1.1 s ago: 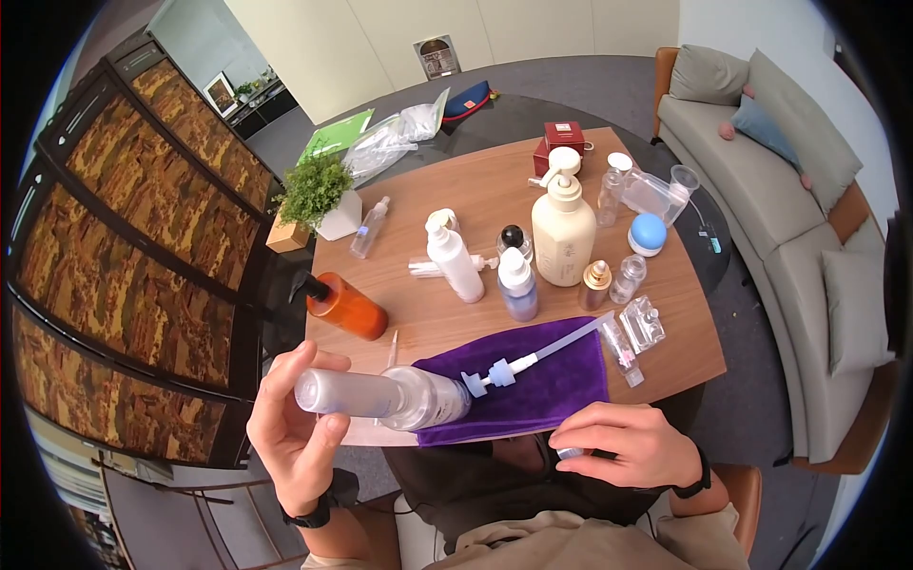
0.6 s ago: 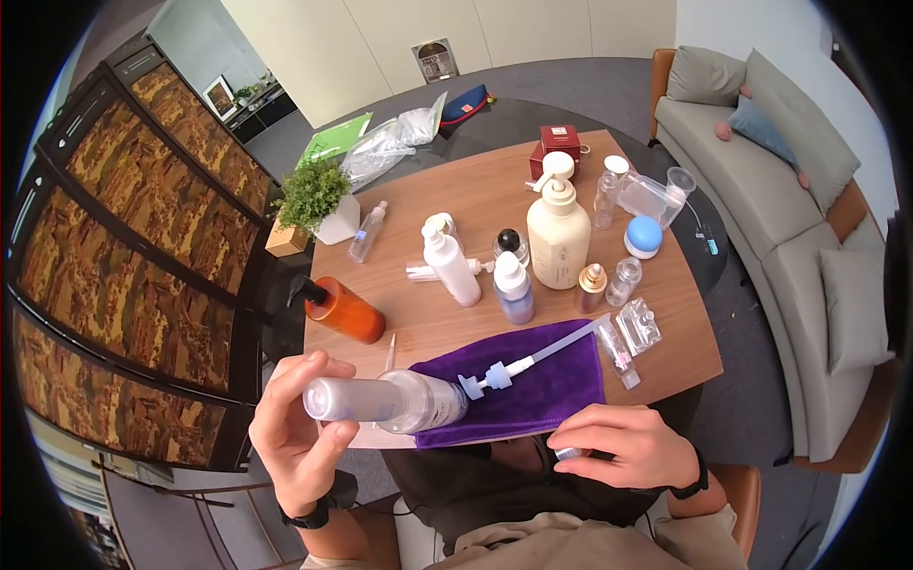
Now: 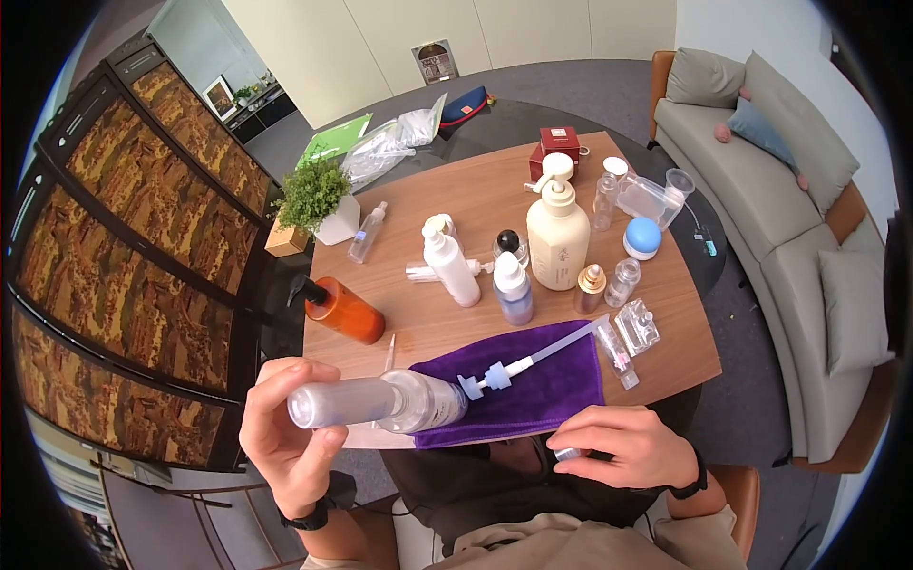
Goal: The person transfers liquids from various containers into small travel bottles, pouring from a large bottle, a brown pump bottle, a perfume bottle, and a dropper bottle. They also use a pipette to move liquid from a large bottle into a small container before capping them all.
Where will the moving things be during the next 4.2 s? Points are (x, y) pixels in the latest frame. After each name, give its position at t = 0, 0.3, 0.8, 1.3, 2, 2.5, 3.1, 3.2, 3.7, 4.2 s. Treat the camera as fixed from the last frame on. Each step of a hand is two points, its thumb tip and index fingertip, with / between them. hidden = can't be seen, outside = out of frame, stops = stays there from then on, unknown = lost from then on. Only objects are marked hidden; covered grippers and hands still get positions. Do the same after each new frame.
small frosted travel bottle: (342, 402) (349, 405) (332, 412) (336, 451) (480, 492) (483, 479) (498, 477) (503, 452) (533, 325) (525, 331)
small clear bottle cap: (568, 453) (567, 453) (553, 447) (490, 458) (507, 473) (517, 481) (545, 458) (551, 452) (564, 311) (572, 326)
left hand: (350, 431)/(302, 363) (362, 427)/(319, 360) (331, 436)/(285, 378) (310, 463)/(303, 428) (466, 495)/(480, 471) (480, 486)/(492, 459) (496, 485)/(508, 454) (491, 486)/(501, 447) (426, 454)/(397, 417) (463, 421)/(408, 367)
right hand: (559, 470)/(556, 445) (558, 470)/(556, 445) (551, 459)/(541, 439) (498, 465)/(484, 445) (510, 516)/(507, 461) (520, 499)/(513, 463) (539, 491)/(530, 472) (551, 469)/(547, 443) (568, 335)/(568, 306) (497, 394)/(475, 366)

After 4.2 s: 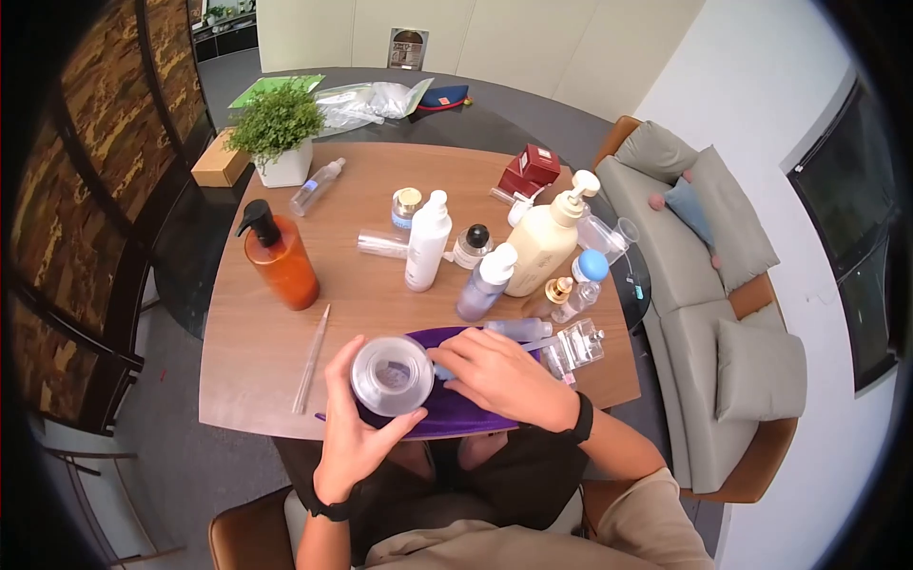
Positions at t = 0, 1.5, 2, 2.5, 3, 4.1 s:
large clear labeled bottle: (391, 376) (462, 371) (457, 380) (452, 386) stops
blue pump head with tube: (445, 370) (542, 315) (541, 341) (537, 356) (529, 362) (520, 375)
left hand: (420, 414)/(359, 345) (475, 422)/(446, 343) (463, 422)/(438, 348) (456, 422)/(434, 352) (449, 430)/(430, 361) (431, 423)/(421, 354)
right hand: (452, 388)/(437, 355) (569, 369)/(561, 192) (608, 302)/(566, 287) (575, 331)/(543, 310) (558, 378)/(536, 318) (539, 392)/(524, 362)

